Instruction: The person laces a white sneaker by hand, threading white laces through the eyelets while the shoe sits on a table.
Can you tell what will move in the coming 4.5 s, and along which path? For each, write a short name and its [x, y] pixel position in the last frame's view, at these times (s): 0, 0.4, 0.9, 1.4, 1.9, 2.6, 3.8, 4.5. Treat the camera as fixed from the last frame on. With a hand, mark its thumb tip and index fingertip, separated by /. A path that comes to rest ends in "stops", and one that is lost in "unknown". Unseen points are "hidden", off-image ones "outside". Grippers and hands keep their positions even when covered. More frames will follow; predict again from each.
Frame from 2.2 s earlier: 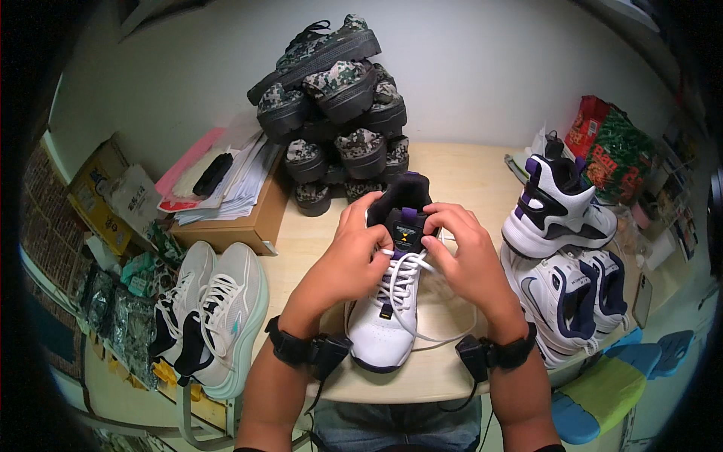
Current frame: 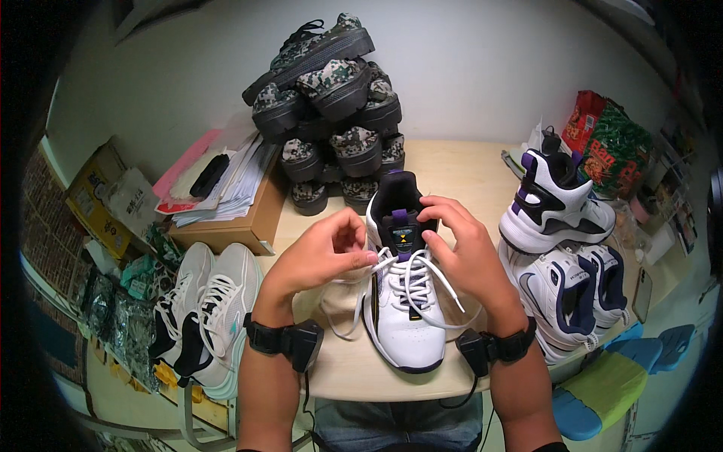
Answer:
white sneaker with purple and black trim: hidden [406, 283] [407, 282] [405, 283] [403, 283] [392, 278] stops
white shoelace: [404, 275] [406, 274] [407, 273] [385, 263] [394, 271] [392, 273] [400, 271] [399, 268]
left hand: [380, 257]/[369, 253] [388, 263]/[380, 253] [381, 271]/[371, 273] [278, 200]/[282, 226] [296, 190]/[296, 187] [369, 228]/[362, 217] stops

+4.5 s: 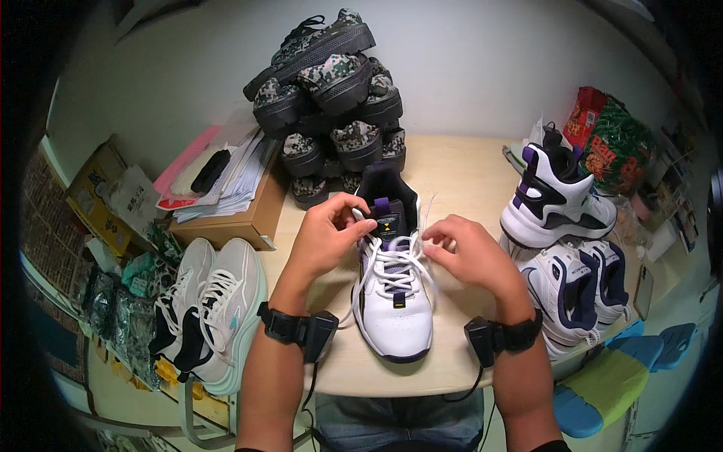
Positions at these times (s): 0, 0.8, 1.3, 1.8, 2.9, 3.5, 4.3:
white shoelace: [400, 262] [402, 264] [400, 265] [400, 265] [399, 266] [397, 266] [380, 266]
left hand: [373, 223]/[367, 211] [372, 223]/[368, 211] [374, 223]/[368, 211] [374, 224]/[368, 211] [374, 223]/[369, 211] [363, 216]/[353, 209] [362, 247]/[378, 244]
right hand: [430, 249]/[431, 244] [424, 245]/[424, 238] [427, 250]/[427, 249] [426, 249]/[429, 250] [437, 259]/[440, 258] [449, 242]/[456, 240] [389, 265]/[401, 265]

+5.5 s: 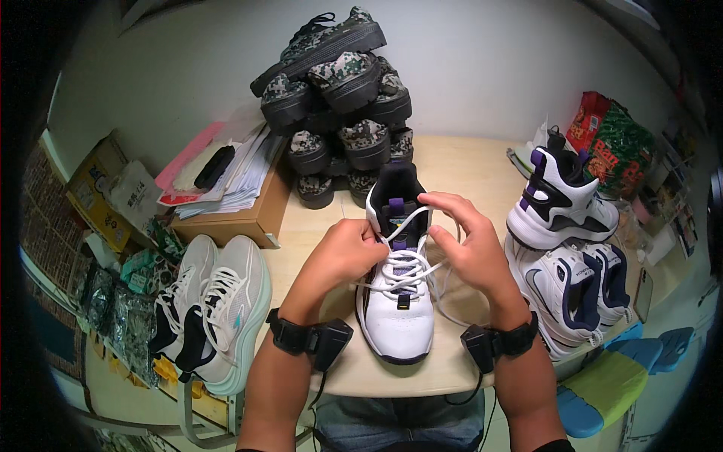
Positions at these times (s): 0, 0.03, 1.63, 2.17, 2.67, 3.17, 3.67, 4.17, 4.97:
left hand: [380, 248]/[371, 249] [379, 248]/[370, 248] [352, 263]/[344, 267] [351, 260]/[340, 258] [372, 245]/[363, 249] [377, 249]/[365, 248] [350, 245]/[341, 242] [341, 252]/[330, 255] [359, 244]/[351, 250]
right hand: [435, 229]/[425, 193] [435, 229]/[425, 195] [426, 236]/[422, 211] [424, 239]/[420, 209] [424, 240]/[419, 207] stops

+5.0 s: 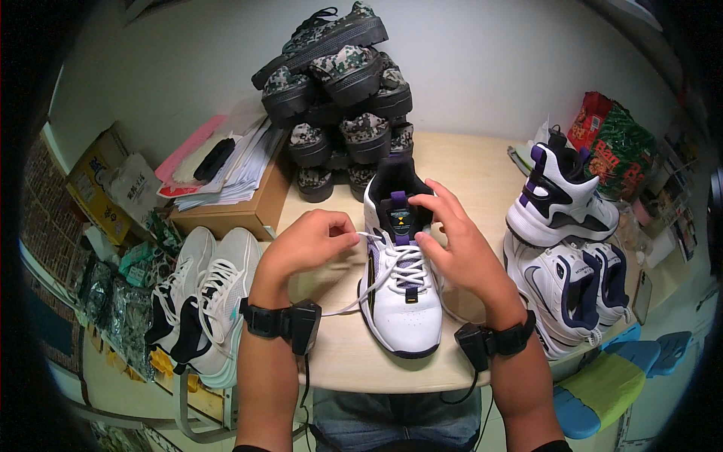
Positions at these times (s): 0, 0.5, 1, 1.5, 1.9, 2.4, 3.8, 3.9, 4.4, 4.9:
white shoelace: [398, 260] [399, 261] [401, 259] [402, 260] [402, 259] [403, 259] [407, 255] [407, 255] [404, 261] [406, 243]
left hand: [358, 238]/[349, 244] [372, 236]/[368, 243] [389, 235]/[386, 243] [390, 237]/[390, 245] [395, 241]/[395, 240] [397, 241]/[397, 242] [406, 235]/[407, 232] [395, 234]/[396, 235] [372, 254]/[360, 251] [349, 183]/[358, 200]
right hand: [423, 234]/[415, 199] [423, 234]/[416, 199] [413, 243]/[416, 230] [413, 241]/[416, 235] unknown

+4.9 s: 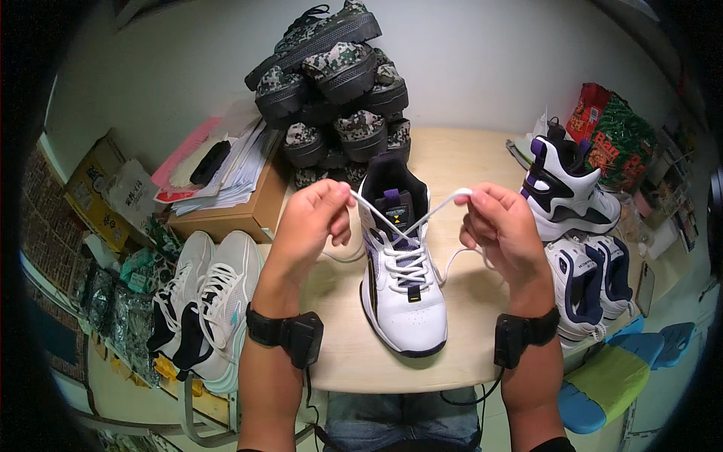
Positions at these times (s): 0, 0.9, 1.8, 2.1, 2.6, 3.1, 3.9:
left hand: [344, 183]/[354, 200] [376, 217]/[375, 203] [367, 211]/[356, 200] [378, 215]/[372, 196] stops
right hand: [466, 192]/[449, 201] [412, 256]/[415, 249] [436, 232]/[441, 240] [424, 246]/[429, 243] [428, 247]/[430, 245] [428, 248]/[432, 246] [437, 258]/[442, 254]

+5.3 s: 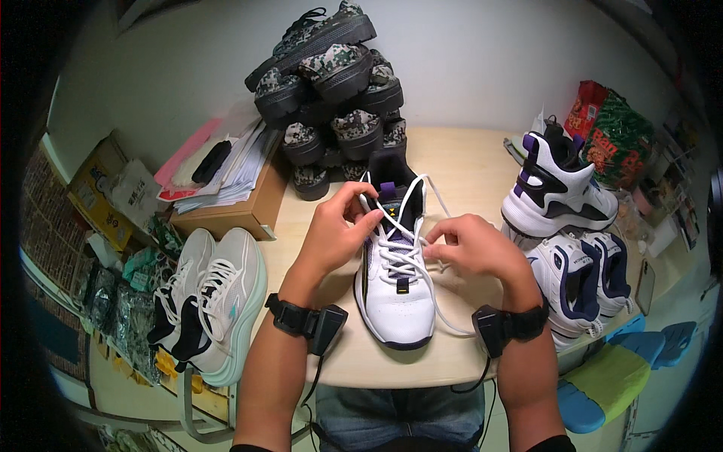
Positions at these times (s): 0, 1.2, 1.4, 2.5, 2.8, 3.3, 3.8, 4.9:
left hand: [378, 213]/[374, 194] [381, 212]/[377, 193] [381, 213]/[376, 192] [386, 244]/[372, 253] [347, 223]/[324, 247] [376, 242]/[370, 242] [336, 243]/[332, 241] [369, 245]/[360, 245]
right hand: [434, 254]/[441, 252] [434, 254]/[438, 253] [431, 249]/[435, 248] [416, 247]/[418, 240] [420, 248]/[423, 240] [418, 242]/[419, 233] stops

